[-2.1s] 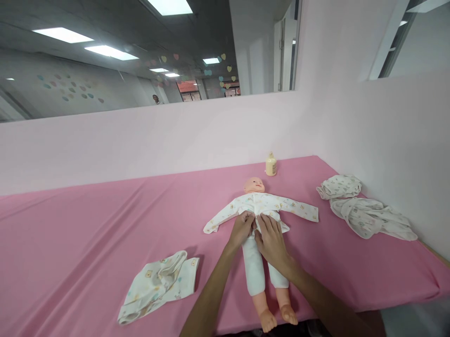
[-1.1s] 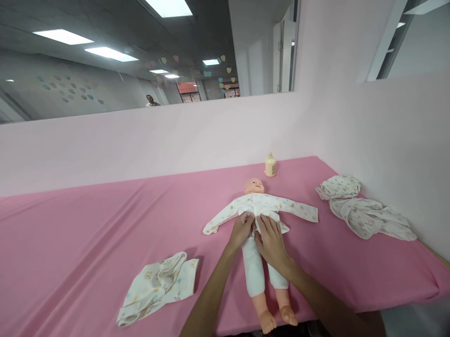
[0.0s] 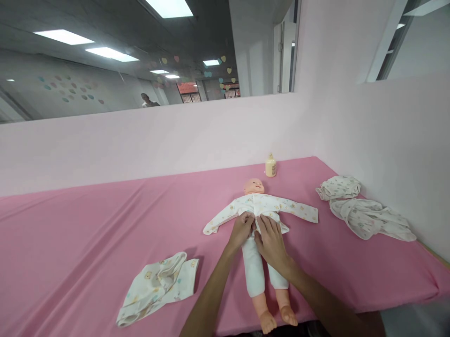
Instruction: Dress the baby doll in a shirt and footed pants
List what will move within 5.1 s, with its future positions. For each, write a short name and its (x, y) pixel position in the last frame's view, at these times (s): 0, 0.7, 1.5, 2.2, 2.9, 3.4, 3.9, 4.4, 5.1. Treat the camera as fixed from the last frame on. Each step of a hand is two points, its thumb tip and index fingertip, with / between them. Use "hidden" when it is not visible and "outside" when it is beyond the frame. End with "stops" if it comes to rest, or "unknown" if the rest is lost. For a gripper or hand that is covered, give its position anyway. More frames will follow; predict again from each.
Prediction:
white patterned baby pants: (158, 286) (158, 286) (175, 275) (250, 258) (242, 245) (261, 242) (256, 270) (255, 284) (237, 256)
left hand: (255, 215)/(254, 222) (244, 229)/(248, 229) (174, 260)/(168, 267) (237, 240)/(237, 244) (200, 249)/(189, 225) (254, 249)/(252, 231) (255, 253)/(243, 259) (248, 262)/(236, 269) (225, 210)/(221, 223)
right hand: (259, 231)/(255, 217) (291, 218)/(288, 224) (293, 235)/(289, 239) (261, 257)/(254, 238) (283, 229)/(282, 221) (273, 236)/(266, 221) (261, 251)/(260, 216) (265, 249)/(265, 246) (257, 261)/(242, 250)

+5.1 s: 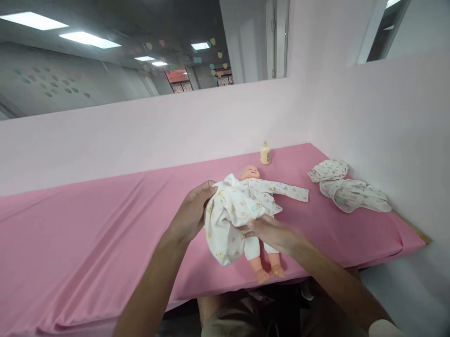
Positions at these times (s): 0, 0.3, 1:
white patterned baby pants: (229, 217) (244, 219) (259, 229)
left hand: (219, 187)/(216, 198) (233, 217)/(230, 230) (227, 205)/(224, 204)

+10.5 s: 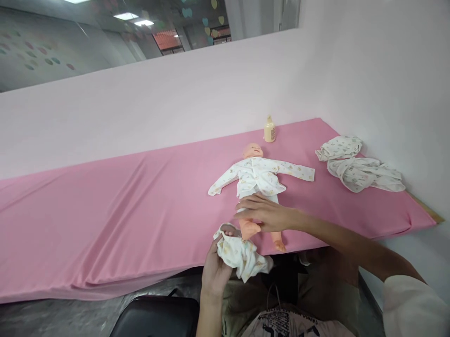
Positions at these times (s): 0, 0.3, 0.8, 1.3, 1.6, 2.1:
right hand: (253, 225)/(235, 223) (253, 224)/(233, 220) (260, 241)/(236, 231) (245, 248)/(246, 257) (245, 268)/(242, 260) (254, 255)/(247, 248)

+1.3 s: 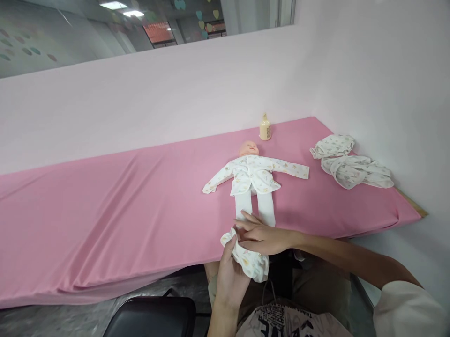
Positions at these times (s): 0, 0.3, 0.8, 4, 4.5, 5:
white patterned baby pants: (250, 260) (246, 255) (248, 254) (245, 252) (256, 258) (246, 238)
left hand: (238, 237)/(242, 225) (238, 236)/(245, 225) (241, 239)/(244, 224) (245, 247)/(231, 236) (248, 225)/(246, 226) (231, 214)/(235, 210)
right hand: (241, 246)/(241, 255) (240, 265)/(237, 257) (249, 252)/(242, 245) (262, 265)/(263, 257) (276, 259)/(277, 265) (269, 254)/(264, 252)

